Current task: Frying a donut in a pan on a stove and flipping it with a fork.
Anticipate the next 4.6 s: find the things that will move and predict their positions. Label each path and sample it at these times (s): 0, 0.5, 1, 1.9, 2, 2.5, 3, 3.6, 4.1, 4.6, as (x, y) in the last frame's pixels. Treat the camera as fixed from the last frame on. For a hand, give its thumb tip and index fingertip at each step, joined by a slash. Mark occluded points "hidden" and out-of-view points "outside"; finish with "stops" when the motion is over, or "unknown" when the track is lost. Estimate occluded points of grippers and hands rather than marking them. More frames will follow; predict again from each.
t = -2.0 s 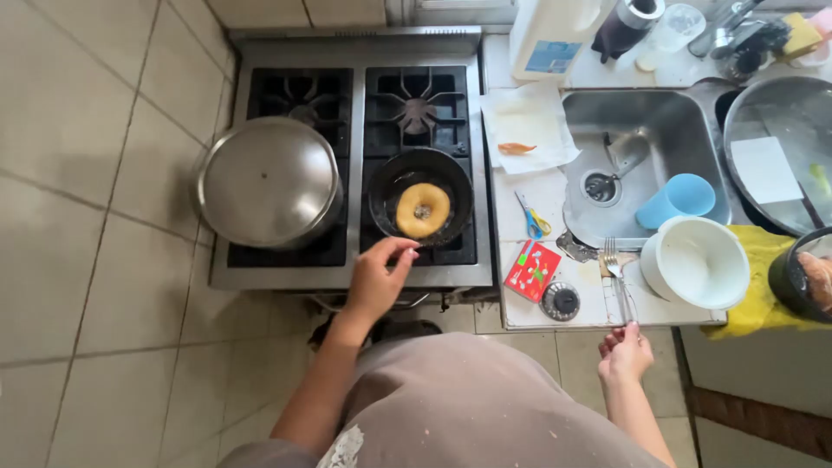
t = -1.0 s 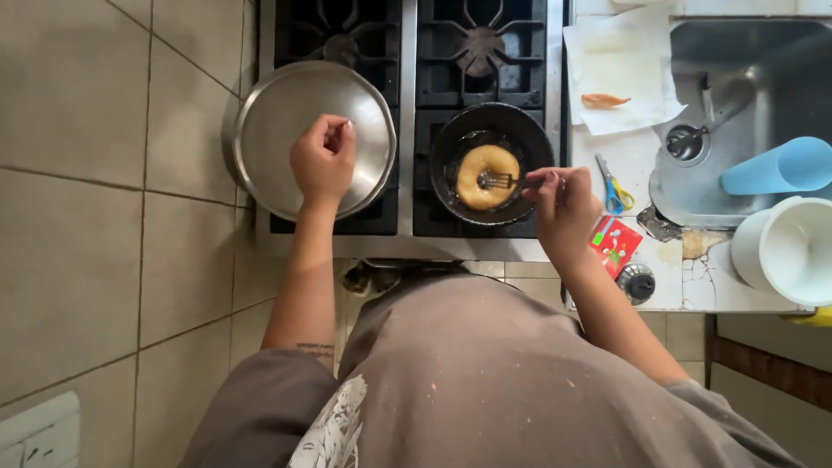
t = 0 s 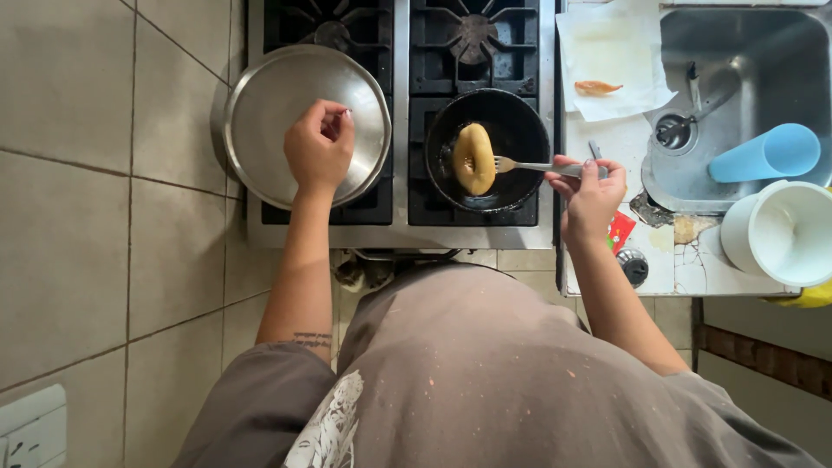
metal fork: (541, 166) (519, 159) (541, 160) (532, 157) (536, 155) (531, 146) (575, 155) (577, 162) (576, 163) (564, 173)
golden ring donut: (473, 159) (461, 157) (499, 152) (495, 155) (488, 154) (475, 149) (494, 145) stops
right hand: (590, 161)/(593, 161) (572, 146)/(576, 147) (598, 157)/(598, 156) (591, 148)/(593, 148) (586, 146)/(588, 145) (580, 136)/(587, 135) (638, 155)/(640, 156) (639, 166)/(644, 163) (637, 169)/(640, 166) (625, 179)/(627, 177)

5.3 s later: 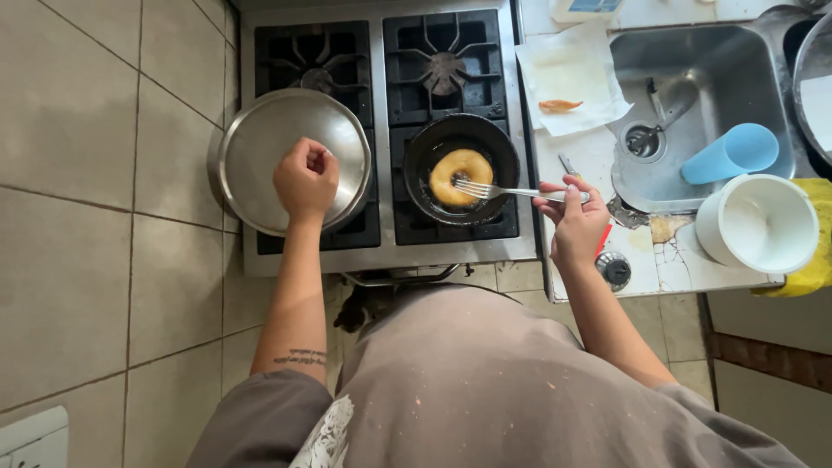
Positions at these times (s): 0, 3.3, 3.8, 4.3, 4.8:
metal fork: (517, 191) (645, 232) (626, 127) stops
right hand: (574, 185)/(568, 177) (598, 280)/(598, 289) (561, 225)/(597, 204) (545, 165)/(596, 138) (519, 183)/(552, 143)

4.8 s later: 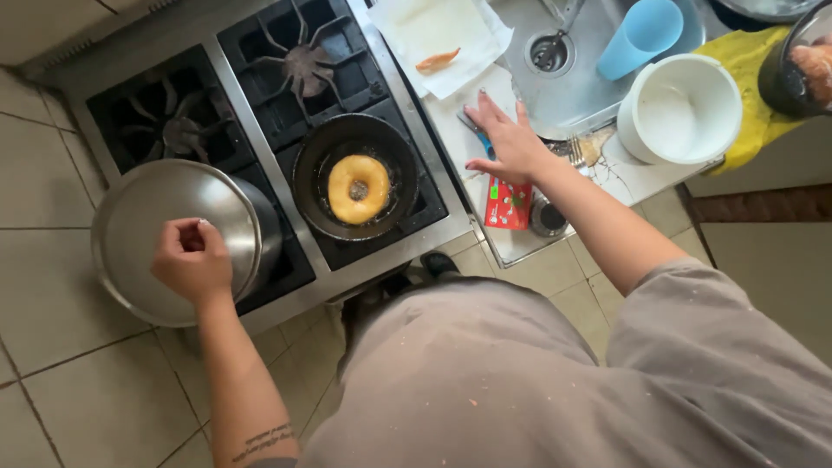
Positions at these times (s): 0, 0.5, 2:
right hand: (474, 143)/(495, 84) (483, 96)/(535, 53) (524, 107)/(574, 39)

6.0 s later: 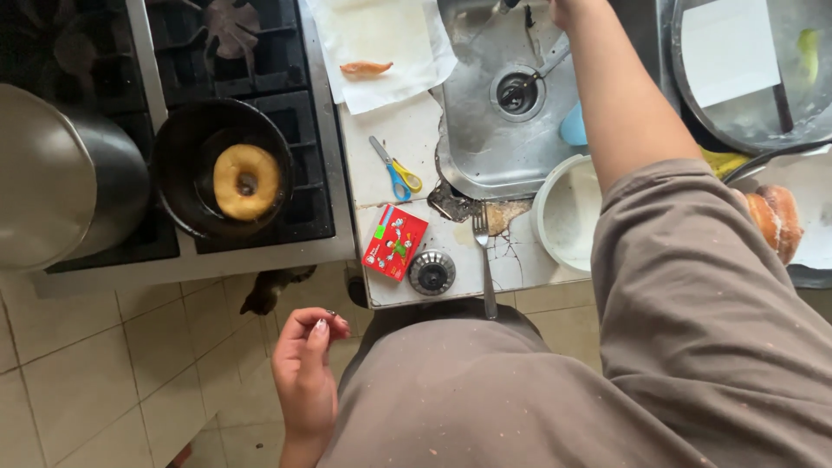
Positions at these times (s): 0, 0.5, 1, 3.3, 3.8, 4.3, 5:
black flexible faucet spout: hidden hidden (617, 44) (79, 215) stops
left hand: (319, 322)/(330, 317) (321, 328)/(330, 321) (320, 326)/(331, 321) (338, 355)/(347, 347) (363, 370)/(372, 364) (361, 389)/(377, 396) outside/(72, 273)

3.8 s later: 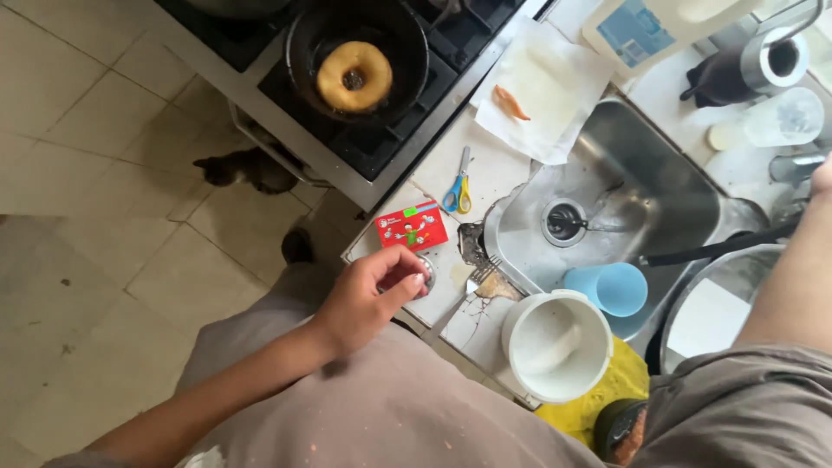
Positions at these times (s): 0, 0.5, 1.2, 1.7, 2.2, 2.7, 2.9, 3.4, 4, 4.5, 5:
metal fork: (462, 296) (462, 296) (462, 296) (462, 296) (462, 296) (462, 296) (462, 296) (559, 272) (626, 64) (564, 18) (576, 56)
golden ring donut: (354, 78) (354, 78) (354, 78) (354, 78) (354, 78) (354, 78) (354, 78) (354, 78) (354, 78) outside outside
left hand: (417, 278)/(421, 280) (405, 288)/(399, 304) outside outside outside outside outside outside outside outside outside

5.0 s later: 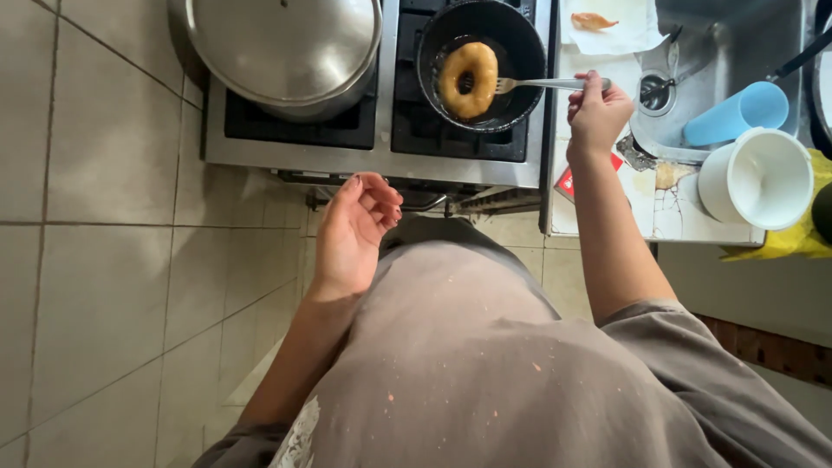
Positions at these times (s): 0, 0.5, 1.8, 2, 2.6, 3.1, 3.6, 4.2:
metal fork: (543, 83) (583, 61) (556, 97) (553, 98) (578, 84) (585, 81) (591, 104) (561, 106)
golden ring donut: (468, 81) (504, 60) stops
left hand: (351, 181)/(379, 186) (363, 179)/(388, 183) (372, 171)/(394, 176) (374, 172)/(397, 177) (370, 171)/(393, 176) (371, 161)/(397, 170) (382, 157)/(393, 163) (408, 163)/(420, 172)
right hand: (591, 71)/(575, 78) (639, 52)/(622, 58) (602, 95)/(590, 98) (600, 98)/(588, 99) (640, 101)/(621, 99) (630, 132)/(623, 124) (633, 141)/(626, 131) (590, 146)/(586, 136)

